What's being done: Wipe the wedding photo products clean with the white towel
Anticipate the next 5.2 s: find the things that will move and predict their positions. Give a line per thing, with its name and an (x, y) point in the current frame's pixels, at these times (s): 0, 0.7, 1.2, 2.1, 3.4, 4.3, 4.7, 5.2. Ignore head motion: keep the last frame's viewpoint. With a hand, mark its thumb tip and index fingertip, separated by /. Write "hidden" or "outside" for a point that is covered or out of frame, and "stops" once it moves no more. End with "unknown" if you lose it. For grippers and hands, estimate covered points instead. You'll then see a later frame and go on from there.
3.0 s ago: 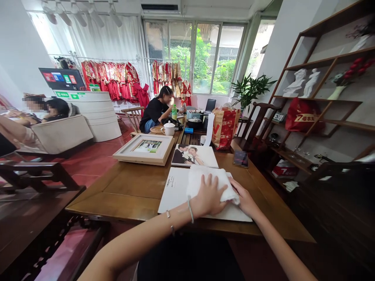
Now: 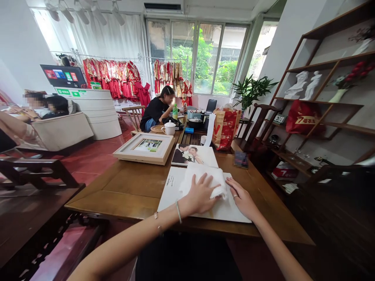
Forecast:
white towel: (204, 180) (199, 178) (187, 191) (178, 178) (180, 192) (184, 198) (184, 173) (187, 196)
left hand: (221, 198)/(222, 186) (217, 189)/(217, 178) (200, 210)/(206, 190) (191, 191)/(195, 179) (195, 213)/(198, 189) (193, 223)/(204, 195) (193, 186)/(198, 173) (196, 218)/(206, 194)

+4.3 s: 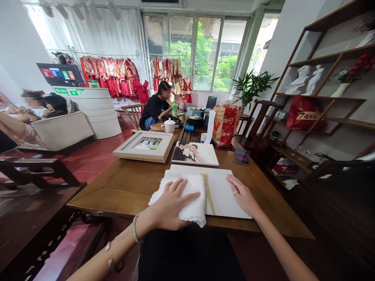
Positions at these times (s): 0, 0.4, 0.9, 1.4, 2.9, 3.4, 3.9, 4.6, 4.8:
white towel: (180, 197) (180, 171) (183, 196) (190, 175) (212, 192) (209, 185) (211, 197) (219, 209) (216, 200)
left hand: (189, 225)/(201, 194) (190, 185)/(196, 171) (193, 219)/(203, 193) (199, 188)/(204, 173) (229, 216)/(226, 188) (227, 205)/(224, 182) (229, 222)/(226, 193) (244, 240)/(236, 203) (236, 222)/(231, 194)

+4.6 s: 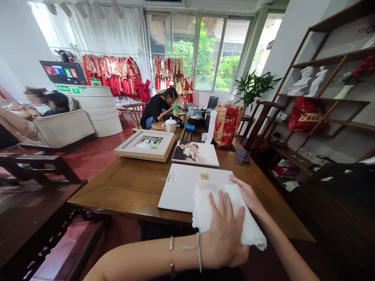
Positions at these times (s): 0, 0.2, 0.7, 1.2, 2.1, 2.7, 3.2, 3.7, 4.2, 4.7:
white towel: (226, 213) (222, 204) (214, 192) (211, 185) (197, 193) (188, 195) (187, 176) (179, 191) (179, 173) (175, 196)
left hand: (253, 247)/(244, 207) (244, 228)/(237, 198) (232, 215)/(230, 190) (227, 201)/(228, 183) (212, 212)/(216, 189) (198, 218)/(207, 193) (195, 188)/(202, 174) (188, 211)/(198, 189) (187, 184)/(192, 172) (185, 216)/(194, 194)

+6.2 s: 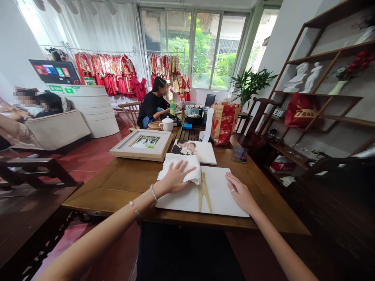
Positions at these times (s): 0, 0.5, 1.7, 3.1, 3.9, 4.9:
white towel: (180, 169) (179, 192) (198, 177) (210, 186) (207, 174) (189, 176)
left hand: (189, 181)/(196, 168) (185, 215)/(199, 190) (212, 197)/(215, 178) (227, 210)/(225, 184) (222, 190)/(220, 172) (203, 192)/(205, 174)

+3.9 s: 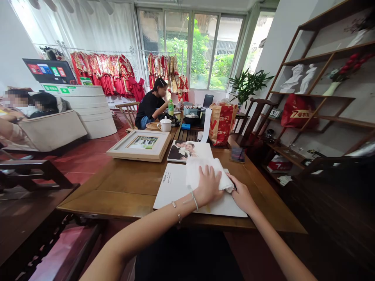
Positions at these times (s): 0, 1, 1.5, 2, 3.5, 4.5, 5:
white towel: (207, 174) (190, 177) (192, 189) (187, 174) (172, 175) (173, 174) (185, 195)
left hand: (223, 190)/(221, 172) (204, 192)/(206, 174) (202, 210)/(209, 185) (200, 190)/(203, 172) (182, 190)/(190, 174) (183, 187)/(189, 172) (195, 218)/(203, 190)

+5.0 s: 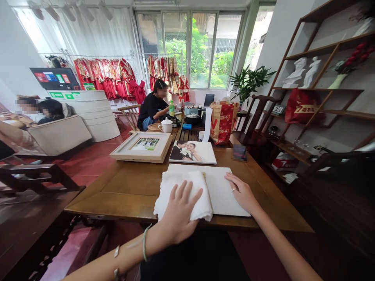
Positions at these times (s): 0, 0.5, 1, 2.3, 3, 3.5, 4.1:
white towel: (184, 196) (198, 174) (213, 187) (114, 188) stops
dark wedding photo panel with white back and wooden stand: (201, 188) (201, 188) (201, 188) (203, 188) (204, 181) (212, 154) (271, 186)
left hand: (195, 219)/(202, 190) (216, 189)/(215, 172) (231, 210)/(231, 187) (160, 200)/(161, 182) (187, 183)/(171, 175) (204, 175)/(192, 160) (256, 234)/(275, 181)
right hand: (230, 183)/(222, 177) (231, 182)/(223, 177) (231, 182)/(228, 174) (234, 180)/(232, 172) (237, 175)/(236, 170) (281, 177)/(254, 157) (348, 207)/(326, 181)

